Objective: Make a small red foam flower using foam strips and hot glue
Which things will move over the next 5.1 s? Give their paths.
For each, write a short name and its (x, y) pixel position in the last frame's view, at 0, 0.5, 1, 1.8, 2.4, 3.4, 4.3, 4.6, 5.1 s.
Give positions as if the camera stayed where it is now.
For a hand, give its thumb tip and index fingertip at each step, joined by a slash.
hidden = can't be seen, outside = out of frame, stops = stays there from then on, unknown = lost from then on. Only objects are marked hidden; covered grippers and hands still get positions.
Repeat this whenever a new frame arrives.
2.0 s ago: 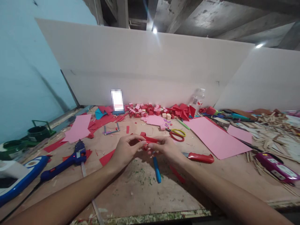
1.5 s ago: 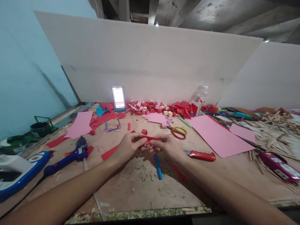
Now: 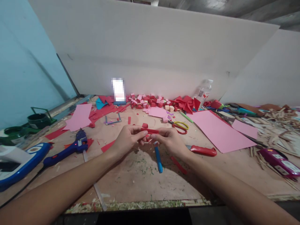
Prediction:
red foam strip: (152, 131) (152, 131) (150, 132) (149, 134) (149, 135) (150, 135) (149, 138) (148, 135) (147, 136)

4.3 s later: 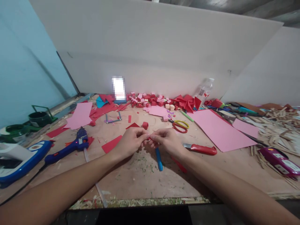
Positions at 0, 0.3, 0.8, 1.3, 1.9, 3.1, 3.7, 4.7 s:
left hand: (151, 135)/(148, 142) (151, 135)/(150, 137) (150, 137)/(152, 136) (149, 134)/(150, 137) (150, 135)/(149, 142) (150, 133)/(148, 141) (150, 136)/(150, 138) (150, 134)/(151, 136)

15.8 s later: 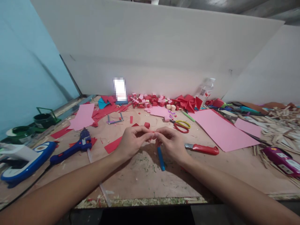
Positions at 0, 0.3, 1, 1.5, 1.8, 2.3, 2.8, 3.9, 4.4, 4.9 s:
red foam strip: (154, 134) (153, 133) (154, 132) (154, 133) (153, 133) (153, 134) (155, 131) (157, 126) (156, 127) (150, 134)
blue hot glue gun: (81, 144) (81, 144) (81, 144) (81, 144) (81, 144) (81, 144) (81, 144) (81, 143) (69, 123) (102, 146)
left hand: (155, 134)/(154, 136) (154, 135)/(151, 135) (153, 133)/(152, 134) (153, 135)/(155, 134) (153, 135)/(154, 135) (153, 136)/(155, 135) (148, 126)/(150, 123) (80, 146)/(82, 147) (66, 134)/(70, 126) (110, 152)/(113, 157)
right hand: (153, 133)/(154, 137) (152, 133)/(151, 136) (155, 131)/(155, 130) (153, 132)/(153, 131) (152, 133)/(152, 135) (153, 134)/(154, 133) (156, 129)/(157, 129) (157, 125)/(158, 128) (156, 126)/(156, 129) (150, 133)/(149, 136)

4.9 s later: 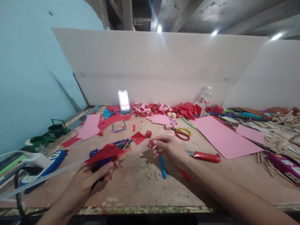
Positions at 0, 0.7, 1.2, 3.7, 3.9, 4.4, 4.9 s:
red foam strip: (151, 142) (147, 149) (147, 148) (162, 131) (161, 131) (150, 147) (151, 153)
blue hot glue gun: (109, 153) (118, 158) (119, 158) (91, 154) stops
small red cube: (150, 146) hidden hidden (152, 145) (151, 145) (146, 152) (145, 167)
left hand: (116, 159)/(117, 164) (124, 168)/(127, 165) (125, 167)/(130, 162) (147, 146)/(155, 148) (150, 146)/(151, 148) (146, 157)/(148, 155) (148, 178)/(150, 173)
right hand: (151, 141)/(151, 144) (146, 147)/(146, 151) (147, 147)/(146, 150) (163, 130)/(165, 130) (163, 130)/(165, 131) (154, 146)/(150, 148) (156, 152)/(151, 156)

